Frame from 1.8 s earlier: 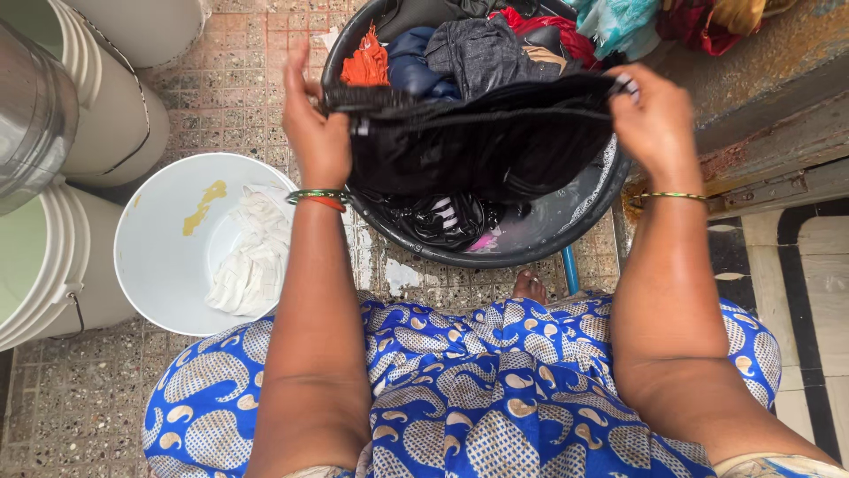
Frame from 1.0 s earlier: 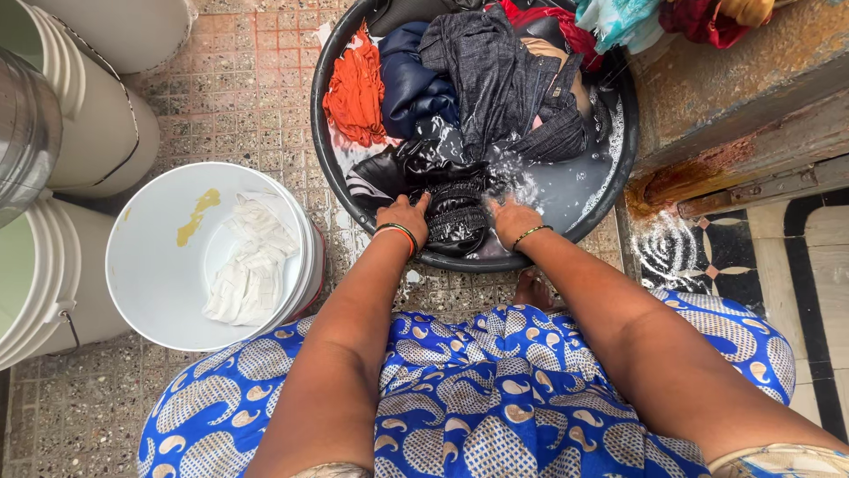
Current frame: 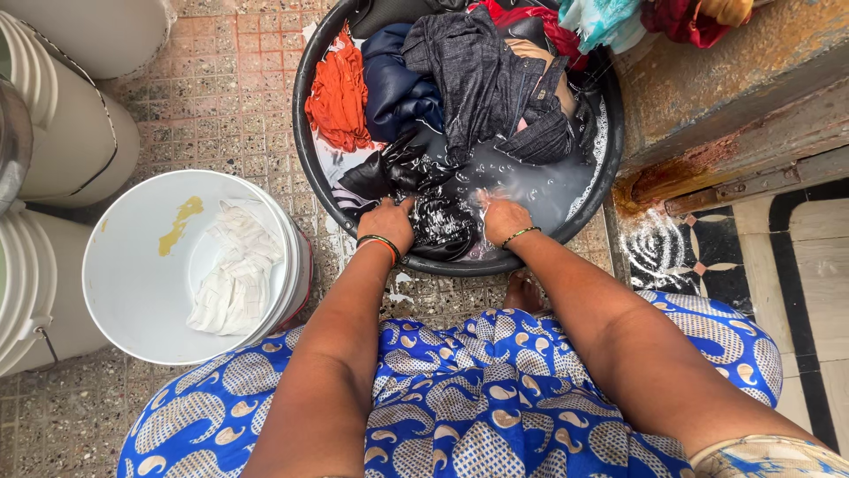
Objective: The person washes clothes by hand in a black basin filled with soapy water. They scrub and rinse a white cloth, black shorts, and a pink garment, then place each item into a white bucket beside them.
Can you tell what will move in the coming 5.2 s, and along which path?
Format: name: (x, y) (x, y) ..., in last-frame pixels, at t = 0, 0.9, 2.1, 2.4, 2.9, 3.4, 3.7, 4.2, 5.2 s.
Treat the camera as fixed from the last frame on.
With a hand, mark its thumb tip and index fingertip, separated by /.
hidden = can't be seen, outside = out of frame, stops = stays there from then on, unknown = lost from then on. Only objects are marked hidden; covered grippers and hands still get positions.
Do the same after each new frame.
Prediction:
black shorts with white stripes: (427, 199) (426, 200) (445, 188) (426, 187) (424, 186) (412, 184) stops
left hand: (395, 221)/(409, 201) (393, 219)/(408, 198) (382, 161)/(375, 132) (414, 207)/(413, 187) (417, 248)/(431, 221) (419, 241)/(422, 234) (429, 241)/(421, 227) stops
right hand: (493, 225)/(484, 201) (488, 224)/(475, 188) (490, 142)/(479, 131) (443, 240)/(428, 222) (458, 249)/(448, 233) (482, 246)/(466, 230) (475, 241)/(458, 219) (471, 239)/(457, 222) (469, 241)/(462, 230)

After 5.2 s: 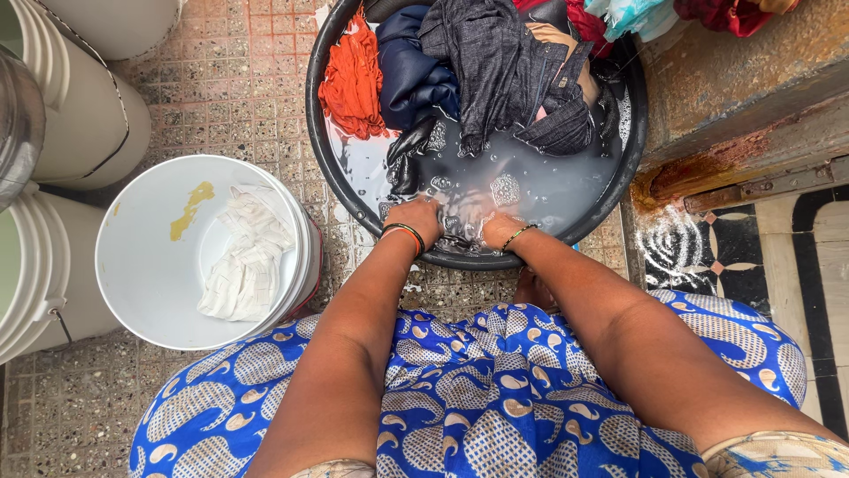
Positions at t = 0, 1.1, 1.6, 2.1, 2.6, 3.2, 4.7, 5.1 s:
black shorts with white stripes: (419, 173) (444, 179) (454, 182) (458, 182) stops
left hand: (441, 229)/(436, 211) (421, 218)/(427, 206) (430, 225)/(425, 205) (426, 219)/(434, 206) (448, 238)/(439, 210) stops
right hand: (480, 233)/(473, 222) (492, 229)/(471, 210) (499, 220)/(476, 204) (511, 197)/(502, 179) (498, 229)/(493, 199) stops

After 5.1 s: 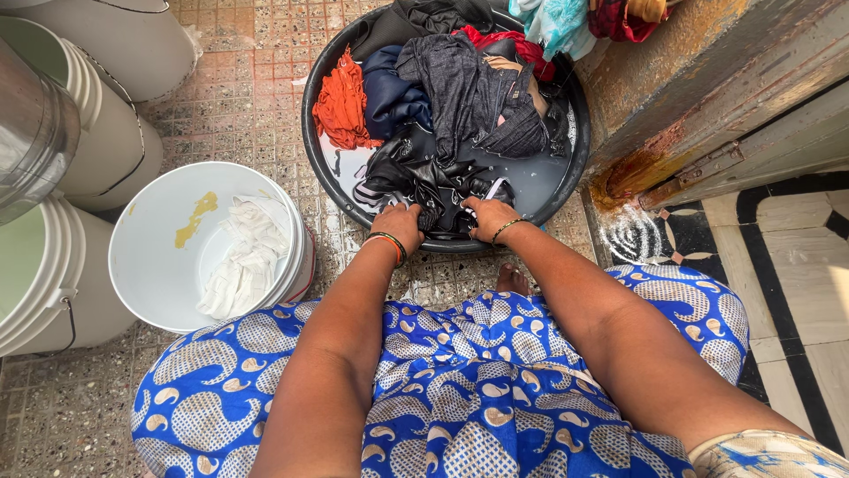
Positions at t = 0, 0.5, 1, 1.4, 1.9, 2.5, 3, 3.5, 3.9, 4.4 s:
black shorts with white stripes: (432, 186) (435, 194) (430, 167) (431, 186) (434, 193) (434, 194) (434, 191) (430, 191) (420, 203) (437, 166)
left hand: (421, 237)/(417, 212) (403, 208)/(408, 190) (303, 119)/(306, 99) (338, 142)/(341, 132) (410, 227)/(424, 202) (408, 233)/(423, 207) (407, 234)/(422, 217) (409, 230)/(423, 217) (350, 160)/(352, 148) (430, 125)/(438, 105)
right hand: (472, 235)/(465, 203) (473, 222)/(468, 201) (530, 110)/(527, 95) (517, 152)/(503, 142) (458, 241)/(431, 232) (461, 241)/(429, 231) (462, 242)/(436, 226) (456, 235)/(445, 229) (483, 170)/(471, 166) (431, 163)/(435, 109)

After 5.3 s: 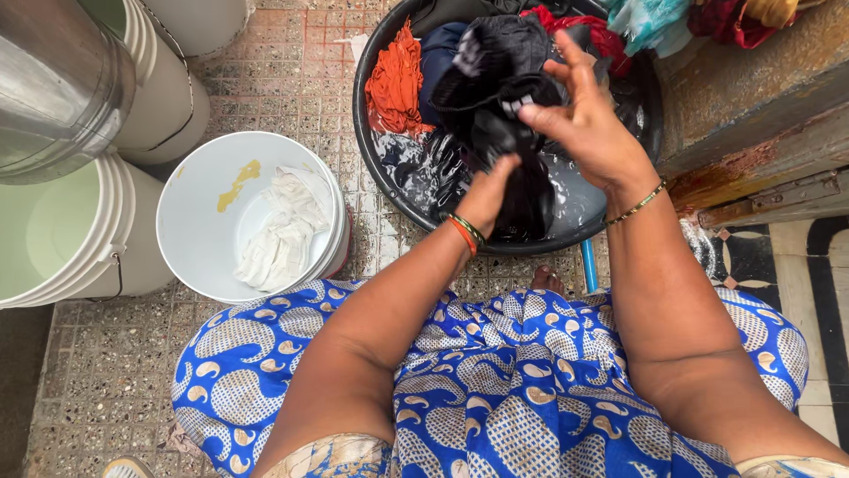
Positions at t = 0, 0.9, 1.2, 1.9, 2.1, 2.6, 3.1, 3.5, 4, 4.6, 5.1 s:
black shorts with white stripes: (501, 119) (547, 99) (591, 53) (497, 163) (502, 175) (497, 178) (495, 183) (494, 189) (495, 189) (506, 200) (544, 138)
left hand: (516, 163)/(524, 168) (525, 162)/(534, 113) (484, 120)/(500, 81) (466, 155)/(446, 110) (493, 203)/(489, 140) (483, 228)/(487, 177) (476, 227)/(484, 178) (474, 228)/(478, 185) (455, 217)/(454, 209) (472, 225)/(477, 190) (548, 146)/(604, 188)
right hand: (527, 125)/(556, 44) (584, 28)/outside (581, 40)/outside (547, 165)/(538, 113) (552, 202)/(531, 149) (541, 213)/(518, 166) (542, 216)/(519, 176) (536, 221)/(523, 206) (521, 223)/(518, 197) (538, 222)/(519, 199) (603, 107)/(596, 78)

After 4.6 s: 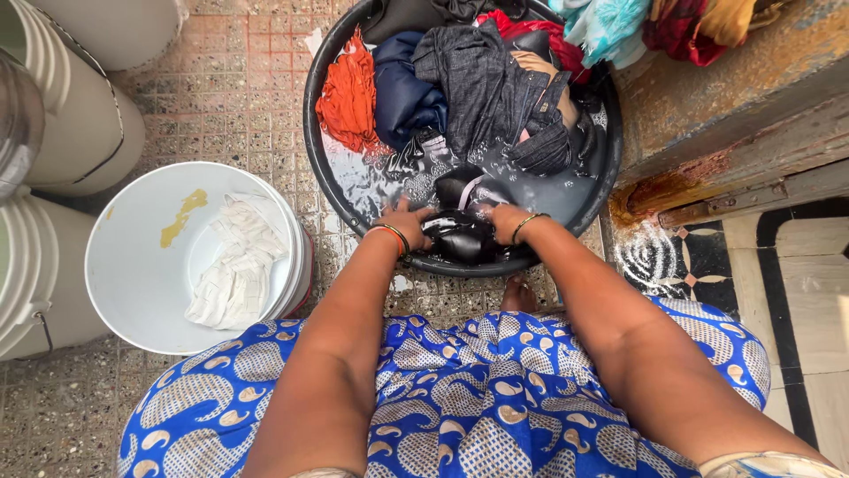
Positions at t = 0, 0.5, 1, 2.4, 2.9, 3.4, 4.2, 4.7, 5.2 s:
black shorts with white stripes: (462, 215) (480, 172) (552, 25) (500, 139) (486, 157) (515, 151) (522, 142) (529, 126) (503, 138)
left hand: (429, 245)/(431, 208) (486, 179)/(547, 211) outside (431, 188)/(415, 176) (368, 136)/(352, 118) (513, 268)/(530, 261) (494, 206)/(463, 158) (470, 196)/(458, 171) (385, 133)/(366, 133)
right hand: (495, 235)/(475, 212) (535, 139)/(524, 113) (652, 89)/(582, 107) (465, 152)/(463, 145) (475, 137)/(471, 136) (487, 132)/(486, 141) (571, 100)/(547, 106) (600, 99)/(567, 65) (547, 107)/(524, 77)

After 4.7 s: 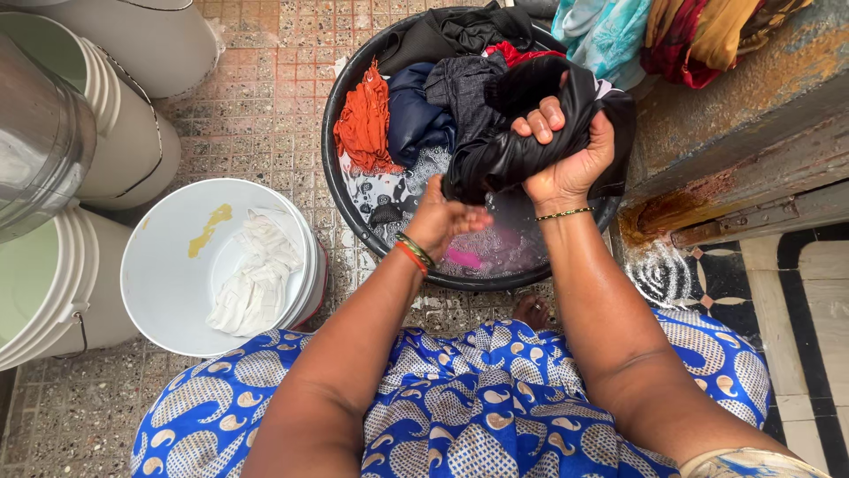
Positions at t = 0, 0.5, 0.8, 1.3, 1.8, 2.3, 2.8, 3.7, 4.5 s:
black shorts with white stripes: (533, 135) (507, 147) (508, 148) (505, 169) (478, 180) (473, 195) (446, 272) (464, 224) (478, 233)
left hand: (477, 202)/(467, 179) (399, 142)/(382, 142) (418, 149)/(393, 106) (516, 285)/(528, 275) (489, 291)/(483, 289) (445, 150)/(474, 156) (464, 205)/(460, 205) (464, 182)/(486, 194) (502, 276)/(470, 209)
right hand: (598, 110)/(567, 79) (547, 117)/(526, 90) (523, 113)/(510, 127) (459, 173)/(465, 188) (434, 202)/(437, 206) (494, 129)/(461, 147) (442, 198)/(462, 217) (512, 182)/(473, 206) (481, 198)/(479, 153)

